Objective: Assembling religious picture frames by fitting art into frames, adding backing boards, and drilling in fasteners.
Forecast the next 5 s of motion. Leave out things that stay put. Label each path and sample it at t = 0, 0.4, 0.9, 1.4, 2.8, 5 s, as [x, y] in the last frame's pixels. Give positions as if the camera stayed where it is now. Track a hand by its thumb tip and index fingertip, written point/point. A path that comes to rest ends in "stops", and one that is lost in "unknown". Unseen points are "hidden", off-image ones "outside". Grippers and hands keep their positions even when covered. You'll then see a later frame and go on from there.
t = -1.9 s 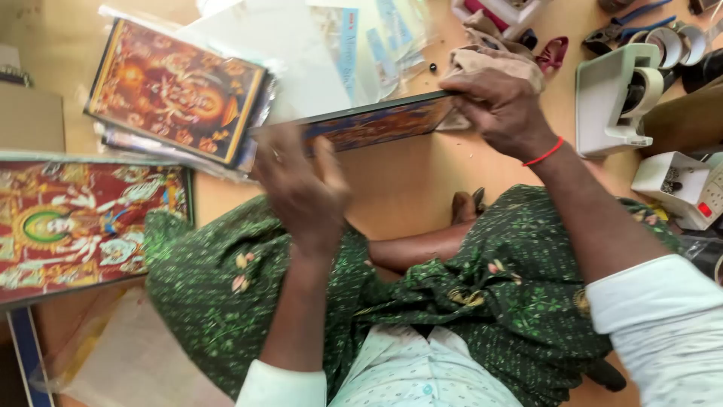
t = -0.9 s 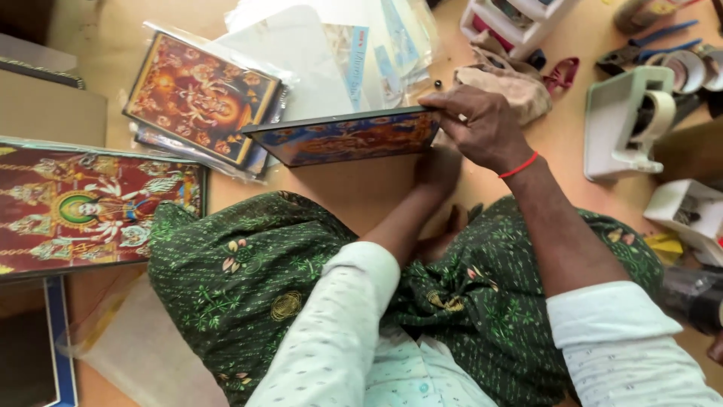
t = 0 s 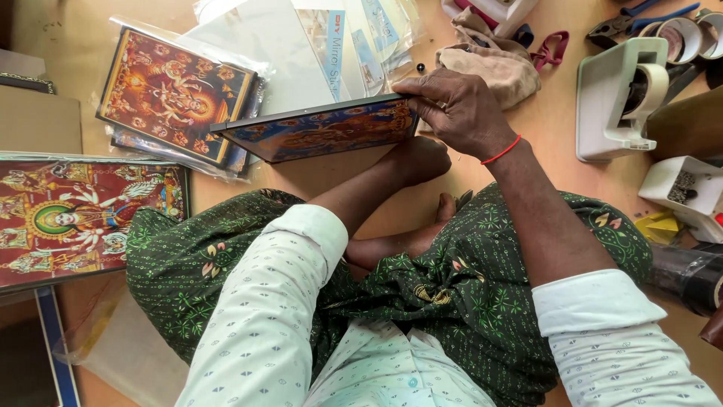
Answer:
black-framed blue deity picture: [320, 129] [317, 127] [314, 131] [314, 133] [317, 128] [306, 136]
left hand: [425, 165]/[421, 166] [425, 160]/[417, 163] [432, 167]/[428, 170] [436, 195]/[436, 192] [482, 161]/[476, 149] [207, 125]/[207, 125]

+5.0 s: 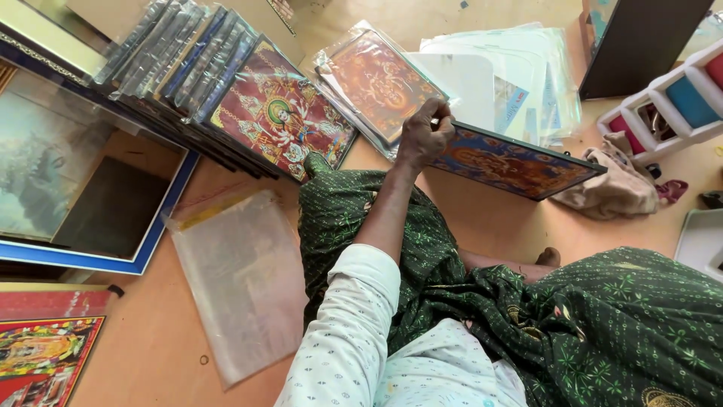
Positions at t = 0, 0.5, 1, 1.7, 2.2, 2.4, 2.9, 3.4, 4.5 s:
black-framed blue deity picture: [514, 164] [501, 164] [501, 164] [487, 168] [487, 166] [487, 167] [487, 163] [487, 165] [499, 162]
wooden-handled hammer: hidden hidden hidden [486, 131] [481, 133] [486, 126] [484, 129] [497, 110] [581, 152]
left hand: [446, 119]/[448, 119] [433, 122]/[436, 120] [432, 127]/[435, 122] [437, 132]/[440, 126] [438, 131]/[440, 127] [438, 131]/[439, 127] [437, 135]/[439, 120] [438, 135]/[444, 124] [485, 220]/[494, 216]

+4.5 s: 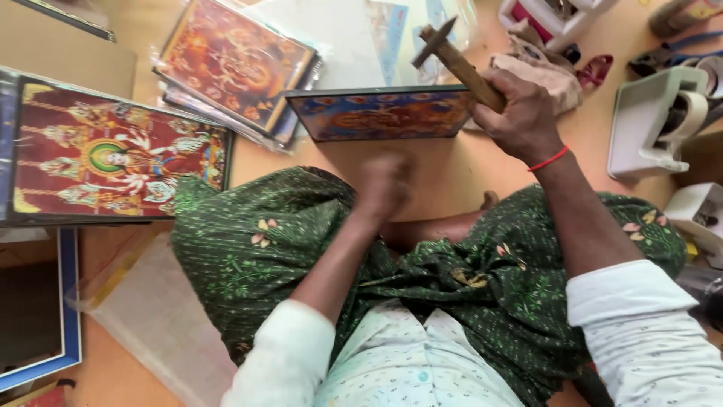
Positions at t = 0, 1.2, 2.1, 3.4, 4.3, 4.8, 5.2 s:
black-framed blue deity picture: [382, 114] [380, 116] [369, 119] [371, 116] [369, 111] [374, 122] [415, 97]
wooden-handled hammer: [461, 68] [471, 71] [556, 69] [541, 96] [582, 71] [635, 112] [628, 166]
left hand: [401, 175]/[409, 167] [453, 167]/[446, 163] [487, 90]/[485, 90] [485, 91]/[483, 87] [477, 87]/[477, 72] [489, 99]/[490, 78] [447, 100]/[452, 90]
right hand: [473, 104]/[475, 81] [480, 111]/[486, 86] [583, 120]/[584, 69] [572, 158]/[572, 110] [600, 144]/[612, 93] [650, 153]/[662, 118] [644, 180]/[643, 161]

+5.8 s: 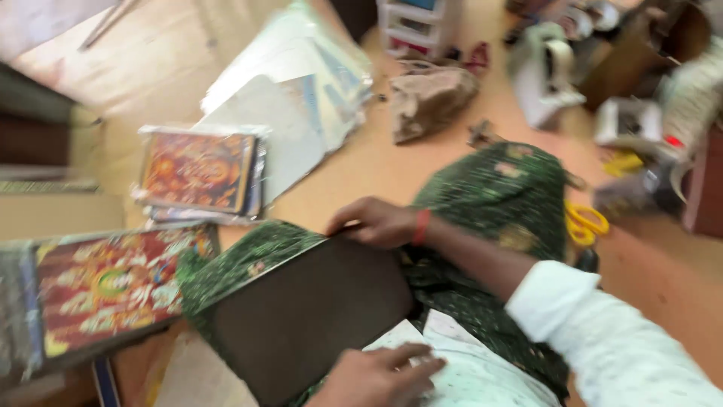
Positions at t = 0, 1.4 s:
black-framed blue deity picture: [307, 319] [367, 274]
left hand: [418, 391]/[436, 363] [391, 91]/[388, 88]
right hand: [355, 236]/[329, 231] [431, 64]/[436, 66]

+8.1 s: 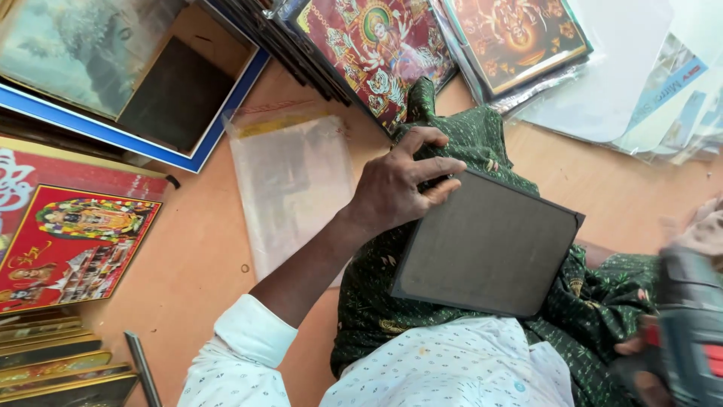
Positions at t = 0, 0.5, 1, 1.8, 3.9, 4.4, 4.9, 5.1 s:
black-framed blue deity picture: [488, 243] [488, 249] [481, 247] [473, 252] [479, 269] [476, 269] [480, 258] [505, 261]
cordless drill: hidden hidden [644, 222] [598, 217] hidden hidden hidden [663, 368]
left hand: [454, 187]/[458, 166] [457, 193]/[462, 170] [452, 192]/[459, 170] [446, 194]/[452, 173] [446, 199]/[445, 176] [447, 200]/[447, 181] [453, 201]/[454, 179] [465, 202]/[466, 179]

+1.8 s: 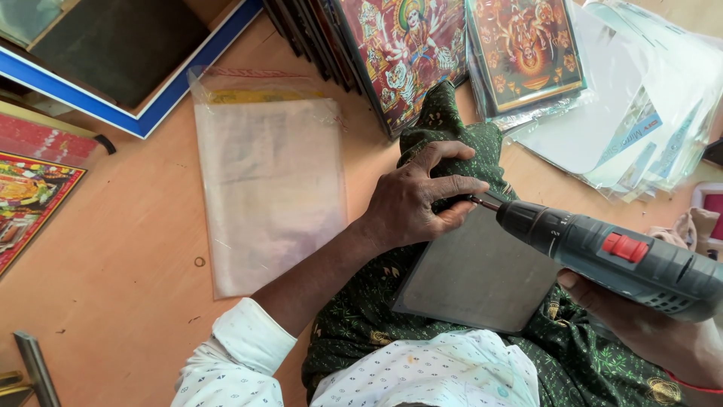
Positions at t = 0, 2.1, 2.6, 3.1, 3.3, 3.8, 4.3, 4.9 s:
black-framed blue deity picture: [483, 269] [488, 286] [484, 286] [489, 276] [513, 282] [635, 318] [635, 318] [593, 320]
cordless drill: [610, 254] hidden hidden hidden [591, 391] outside stops
small black fastener: hidden hidden hidden [472, 205] hidden hidden hidden outside
left hand: [466, 208]/[481, 188] [465, 212]/[474, 189] [466, 214]/[474, 195] [472, 216]/[480, 194] [484, 218]/[493, 196] [662, 258]/[666, 268] outside [594, 294]/[605, 283]

